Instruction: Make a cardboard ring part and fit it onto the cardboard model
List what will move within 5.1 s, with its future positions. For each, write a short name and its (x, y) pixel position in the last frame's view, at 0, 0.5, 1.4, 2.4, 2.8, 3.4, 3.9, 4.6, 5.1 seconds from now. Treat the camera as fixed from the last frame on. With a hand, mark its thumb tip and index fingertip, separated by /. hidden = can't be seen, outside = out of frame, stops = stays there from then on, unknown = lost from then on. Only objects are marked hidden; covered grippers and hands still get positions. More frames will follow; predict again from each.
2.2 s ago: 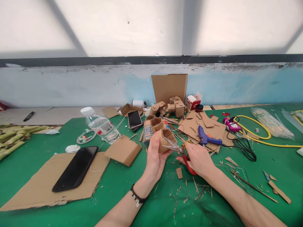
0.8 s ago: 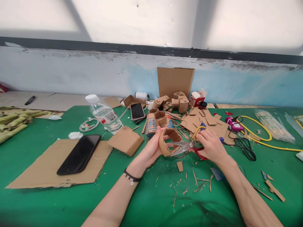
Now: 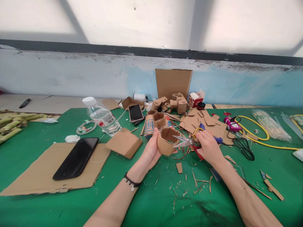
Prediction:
left hand: (160, 127)/(171, 127) (173, 152)/(168, 123) (181, 148)/(171, 129) (174, 143)/(161, 127) (174, 141)/(163, 130) (175, 139)/(166, 130) (177, 140)/(167, 129) (175, 142)/(166, 128) (173, 146)/(171, 130)
right hand: (195, 142)/(194, 140) (198, 142)/(195, 140) (185, 142)/(187, 141) (181, 147)/(187, 142) (180, 148)/(189, 147) (181, 145)/(188, 149) (183, 143)/(190, 146) (187, 140)/(194, 142) (188, 142)/(194, 142)

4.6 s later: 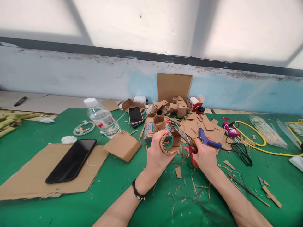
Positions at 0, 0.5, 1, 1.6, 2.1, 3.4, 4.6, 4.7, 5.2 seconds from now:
large cardboard ring: (170, 142) (172, 145) (171, 145) (171, 146) (172, 149) (175, 158) (175, 152) (178, 155) (172, 147)
red and yellow handled scissors: (190, 144) (193, 144) (193, 144) (192, 144) (190, 146) (189, 151) (192, 146) (192, 146) (193, 144)
left hand: (175, 146)/(167, 131) (172, 150)/(171, 134) (171, 153)/(171, 134) (174, 158)/(173, 137) (174, 162)/(176, 140) (174, 174)/(181, 153) (180, 166)/(179, 139) (180, 169)/(181, 141) (175, 159)/(175, 134)
right hand: (186, 144)/(193, 147) (188, 146)/(194, 146) (189, 146)/(197, 146) (188, 147)/(196, 146) (187, 149)/(196, 147) (195, 152)/(192, 149) (197, 147)/(196, 146) (197, 147)/(196, 147) (190, 146)/(196, 145)

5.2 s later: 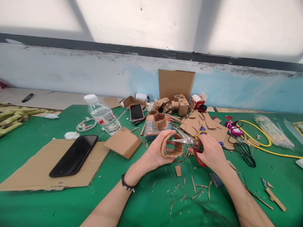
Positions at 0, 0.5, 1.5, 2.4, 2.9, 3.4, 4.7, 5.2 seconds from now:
large cardboard ring: (172, 145) (172, 147) (175, 154) (175, 162) (174, 156) (169, 143) (183, 142) (176, 135)
red and yellow handled scissors: (194, 143) (194, 144) (193, 146) (189, 150) (193, 147) (200, 138) (186, 161) (186, 161)
left hand: (175, 157)/(175, 133) (176, 160)/(176, 134) (177, 169)/(182, 144) (176, 180)/(185, 154) (175, 173)/(182, 145) (175, 158)/(173, 130) (191, 150)/(181, 130) (184, 143)/(173, 126)
right hand: (191, 145)/(198, 144) (193, 144)/(197, 144) (193, 146)/(197, 146) (191, 149)/(194, 149) (197, 146)/(199, 148) (195, 138)/(203, 141) (191, 125)/(179, 120) (180, 140)/(181, 123)

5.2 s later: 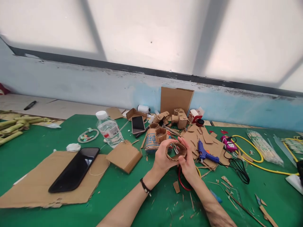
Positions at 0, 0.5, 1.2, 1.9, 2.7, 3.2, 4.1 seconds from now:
large cardboard ring: (176, 150) (176, 151) (159, 130) (161, 129) (168, 144) (169, 140) (169, 140)
left hand: (184, 158)/(174, 141) (180, 158)/(171, 139) (167, 134)/(155, 120) (169, 134)/(158, 120) (176, 151)/(161, 132) (174, 147)/(160, 128) (176, 148)/(166, 130)
right hand: (180, 156)/(181, 139) (173, 164)/(185, 138) (176, 156)/(177, 140) (168, 127)/(169, 121) (178, 141)/(176, 129) (171, 140)/(177, 125) (172, 138)/(178, 123)

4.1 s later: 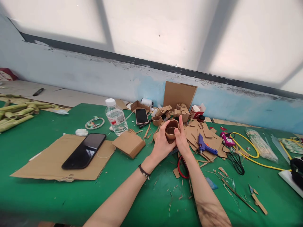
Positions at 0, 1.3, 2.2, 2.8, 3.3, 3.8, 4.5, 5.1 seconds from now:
large cardboard ring: (172, 130) (171, 129) (170, 133) (170, 132) (171, 132) (170, 134) (181, 134) (185, 138)
cardboard model with blue print: (166, 139) (166, 139) (166, 139) (166, 139) (166, 139) (167, 143) (171, 141) (175, 132)
left hand: (178, 137)/(170, 120) (178, 135)/(167, 119) (176, 141)/(168, 122) (175, 140)/(172, 126) (178, 138)/(167, 120) (175, 139)/(167, 125) (167, 132)/(162, 126) (163, 140)/(163, 125)
right hand: (176, 127)/(181, 115) (175, 126)/(177, 116) (195, 146)/(188, 141) unknown

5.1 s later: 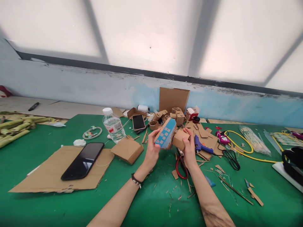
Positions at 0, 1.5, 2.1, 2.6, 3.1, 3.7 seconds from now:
large cardboard ring: (180, 139) (176, 141) (175, 139) (166, 138) (169, 144) (172, 145)
cardboard model with blue print: (166, 134) (162, 146) (162, 141) (159, 135) (161, 134) (164, 133)
left hand: (159, 143)/(158, 129) (160, 136)/(158, 127) (149, 129)/(164, 131) (155, 133)/(150, 126) unknown
right hand: (184, 137)/(185, 129) (184, 138)/(182, 130) (175, 145)/(181, 130) (169, 149)/(182, 130) (164, 155)/(176, 132) (163, 151)/(175, 137)

